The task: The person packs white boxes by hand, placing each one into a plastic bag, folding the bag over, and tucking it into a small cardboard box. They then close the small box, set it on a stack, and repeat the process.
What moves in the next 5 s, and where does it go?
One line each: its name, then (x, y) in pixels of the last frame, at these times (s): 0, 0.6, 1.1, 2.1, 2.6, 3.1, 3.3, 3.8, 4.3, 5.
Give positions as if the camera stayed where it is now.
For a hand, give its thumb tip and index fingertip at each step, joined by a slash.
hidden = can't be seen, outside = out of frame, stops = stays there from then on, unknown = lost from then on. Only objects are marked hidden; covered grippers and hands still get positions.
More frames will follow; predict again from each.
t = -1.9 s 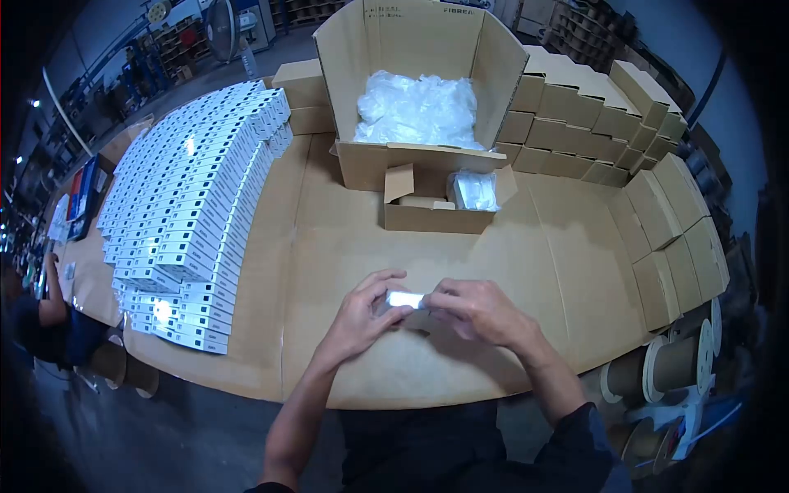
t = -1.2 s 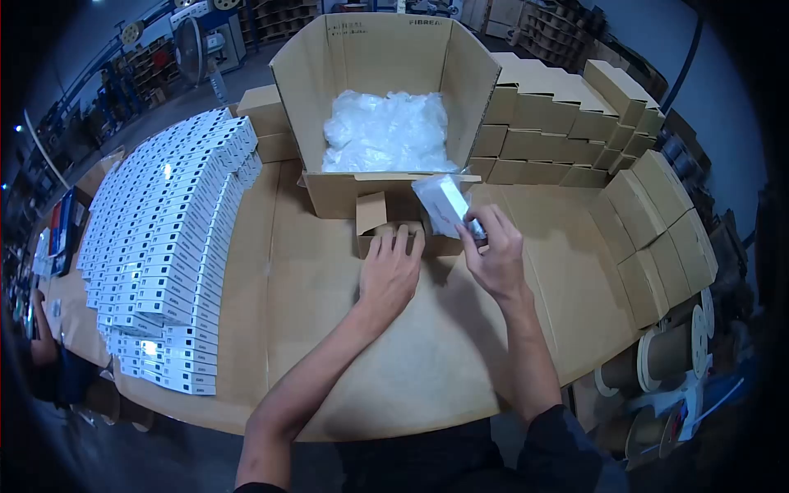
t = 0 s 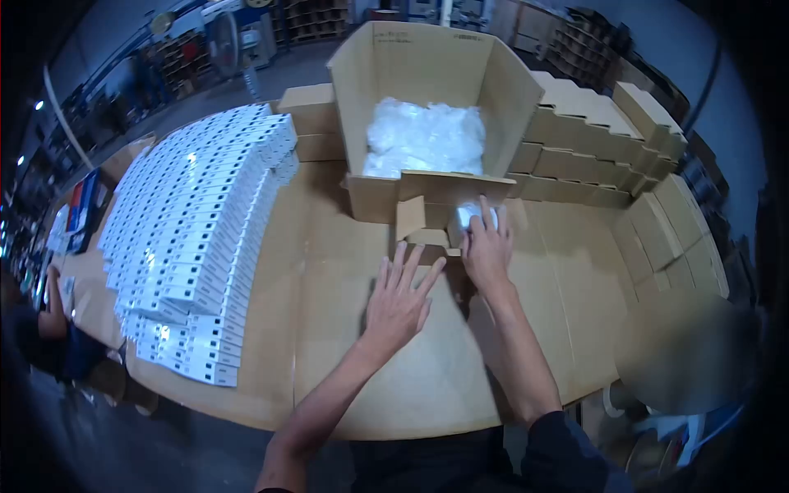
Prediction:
white box with logo: hidden (190, 329) (187, 314) (447, 150) (486, 131) (484, 183) (480, 257) (476, 327) (465, 334) (486, 316)
clear plastic bag: hidden hidden hidden hidden hidden (437, 200) (434, 282) (437, 357) (433, 367) (424, 337)
left hand: (429, 302)/(444, 260) (215, 343)/(183, 314) (185, 331)/(178, 304) (388, 157)/(379, 157) (406, 135)/(394, 127) (398, 180)/(388, 180) (408, 291)/(376, 280) (415, 344)/(413, 336) (448, 345)/(435, 346) (345, 299)/(325, 278)
right hand: (467, 233)/(472, 222) (292, 287)/(270, 260) (220, 306)/(190, 280) (450, 164)/(436, 163) (474, 140)/(470, 134) (456, 217)/(452, 210) (455, 287)/(459, 280) (457, 358)/(461, 350) (444, 374)/(456, 360) (465, 343)/(466, 340)

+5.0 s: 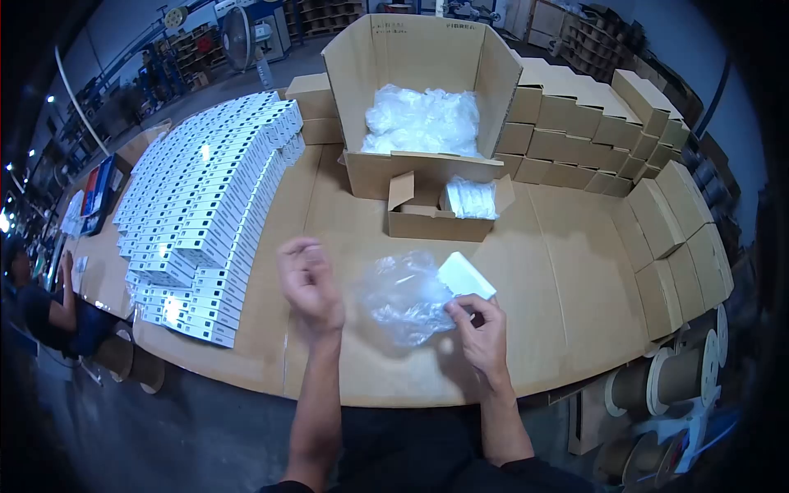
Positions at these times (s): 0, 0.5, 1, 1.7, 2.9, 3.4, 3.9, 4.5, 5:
white box with logo: (466, 280) (472, 286) (477, 248) (410, 284) (394, 311) (397, 314) (396, 312) (404, 314) (426, 260)
clear plastic bag: (406, 298) (413, 288) (407, 309) (401, 320) (394, 309) (395, 314) (395, 309) (399, 313) (420, 259)
left hand: (326, 250)/(311, 233) (404, 312)/(389, 287) (412, 328)/(394, 306) (408, 331)/(392, 305) (353, 307)/(372, 292) (379, 310)/(386, 300) (363, 299)/(374, 298) (386, 318)/(381, 283) (395, 286)/(390, 249)
right hand: (444, 306)/(447, 304) (453, 307)/(452, 309) (491, 269)/(520, 235) (422, 274)/(435, 255) (429, 299)/(429, 293) (413, 313)/(408, 304) (410, 329)/(405, 311) (419, 324)/(419, 302) (449, 275)/(450, 267)

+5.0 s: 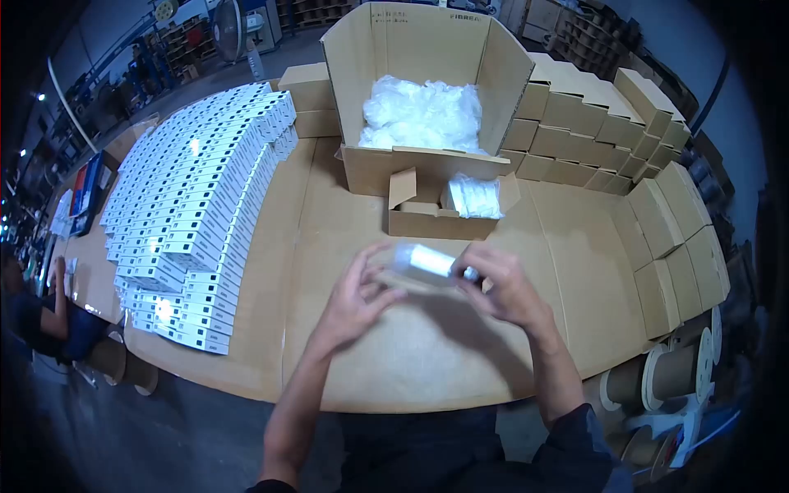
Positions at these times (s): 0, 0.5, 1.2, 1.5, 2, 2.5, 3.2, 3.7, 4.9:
white box with logo: (433, 265) (434, 183) (451, 186) (448, 192) stops
clear plastic bag: (427, 264) (429, 180) (449, 181) (448, 189) stops
white box with logo: hidden hidden hidden hidden hidden hidden (179, 268) (191, 256) (478, 63)
left hand: (399, 292)/(394, 252) (395, 231)/(406, 203) (391, 228)/(399, 195) (394, 233)/(391, 199) (391, 242)/(391, 204) (344, 262)/(331, 218) (179, 283)/(173, 258) (198, 291)/(189, 273) (399, 46)/(398, 48)
right hand: (458, 281)/(460, 273) (453, 207)/(454, 205) (451, 199)/(457, 189) (449, 204)/(455, 197) (449, 205)/(455, 209) (428, 189)/(432, 177) (213, 251)/(187, 226) (221, 265)/(214, 237) (456, 78)/(462, 62)

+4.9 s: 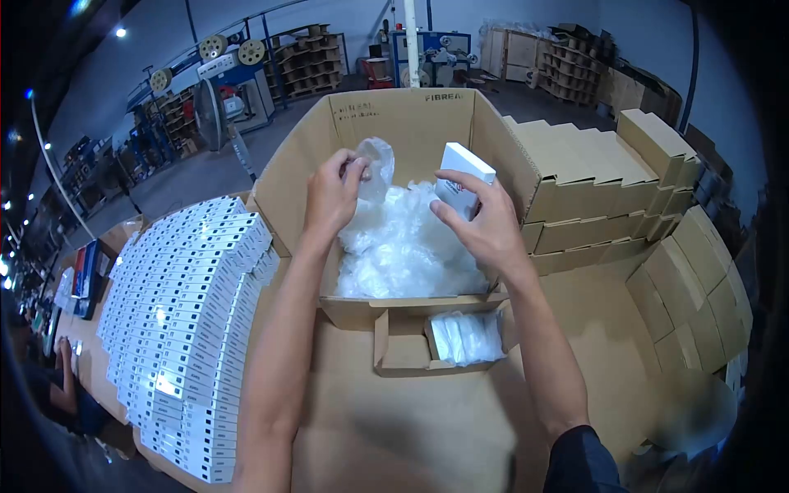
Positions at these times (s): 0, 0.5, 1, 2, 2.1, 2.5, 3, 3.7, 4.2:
white box with logo: (464, 180) (410, 398) (432, 469) (443, 441) (443, 445) (441, 448) (428, 451) (437, 452) (482, 442)
clear plastic bag: (374, 170) (380, 432) outside (393, 449) (390, 462) (384, 469) (401, 468) (405, 472) (397, 482)
left hand: (362, 162)/(363, 164) (358, 423)/(357, 411) outside/(344, 477) (293, 465)/(330, 462) (356, 486)/(358, 460) (388, 477)/(372, 462) (391, 480)/(384, 457) (366, 471)/(366, 458) outside/(387, 471)
right hand: (435, 210)/(443, 179) (379, 448)/(380, 399) (421, 486)/(413, 477) (426, 467)/(426, 462) (424, 471)/(423, 466) (426, 472)/(422, 462) (417, 472)/(417, 460) (428, 473)/(427, 463) (479, 462)/(479, 449)

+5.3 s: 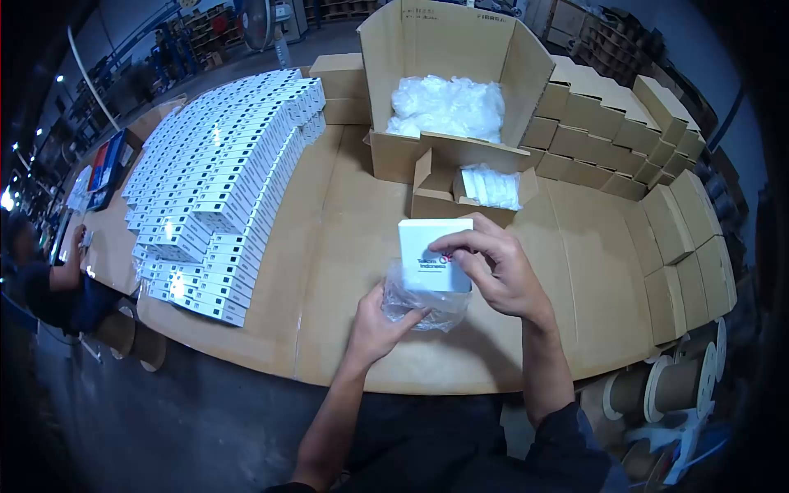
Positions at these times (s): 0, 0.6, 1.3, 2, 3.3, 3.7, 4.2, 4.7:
white box with logo: (436, 255) (431, 238) (425, 275) (421, 285) (425, 302) (438, 291) (424, 307) (416, 300)
clear plastic bag: (425, 299) (424, 296) (420, 300) (420, 296) (422, 297) (433, 285) (423, 303) (416, 294)
left hand: (427, 310)/(417, 283) (422, 309)/(412, 287) (385, 285)/(402, 280) (379, 284)/(397, 276) (380, 289)/(385, 284) (380, 292)/(374, 274) (396, 291)/(397, 276) (385, 283)/(384, 275)
right hand: (456, 259)/(439, 243) (456, 243)/(476, 232) (452, 260)/(455, 240) (454, 287)/(447, 279) (446, 287)/(440, 277) (439, 299)/(445, 281) (431, 302)/(428, 293) (410, 316)/(407, 297)

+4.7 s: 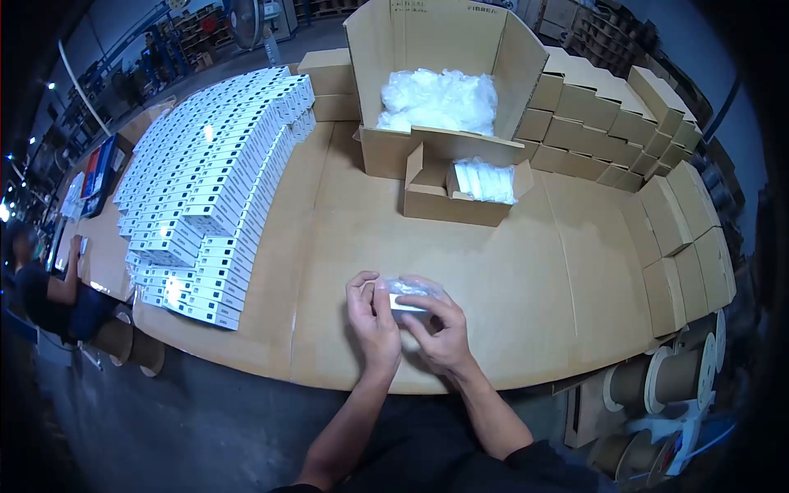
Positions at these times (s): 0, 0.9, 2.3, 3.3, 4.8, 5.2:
white box with logo: (409, 301) (424, 298) (452, 176) stops
clear plastic bag: (409, 295) (424, 298) (452, 176) stops
white box with logo: hidden hidden hidden (198, 245) (485, 70) (497, 63)
left hand: (378, 283)/(377, 274) (403, 312)/(402, 290) (431, 239)/(447, 211) (214, 258)/(195, 229) (428, 89)/(432, 82) (448, 71)/(449, 63)
right hand: (404, 316)/(401, 296) (437, 305)/(430, 283) (454, 182)/(462, 180) (265, 225)/(244, 189) (483, 92)/(472, 82) (480, 78)/(480, 67)

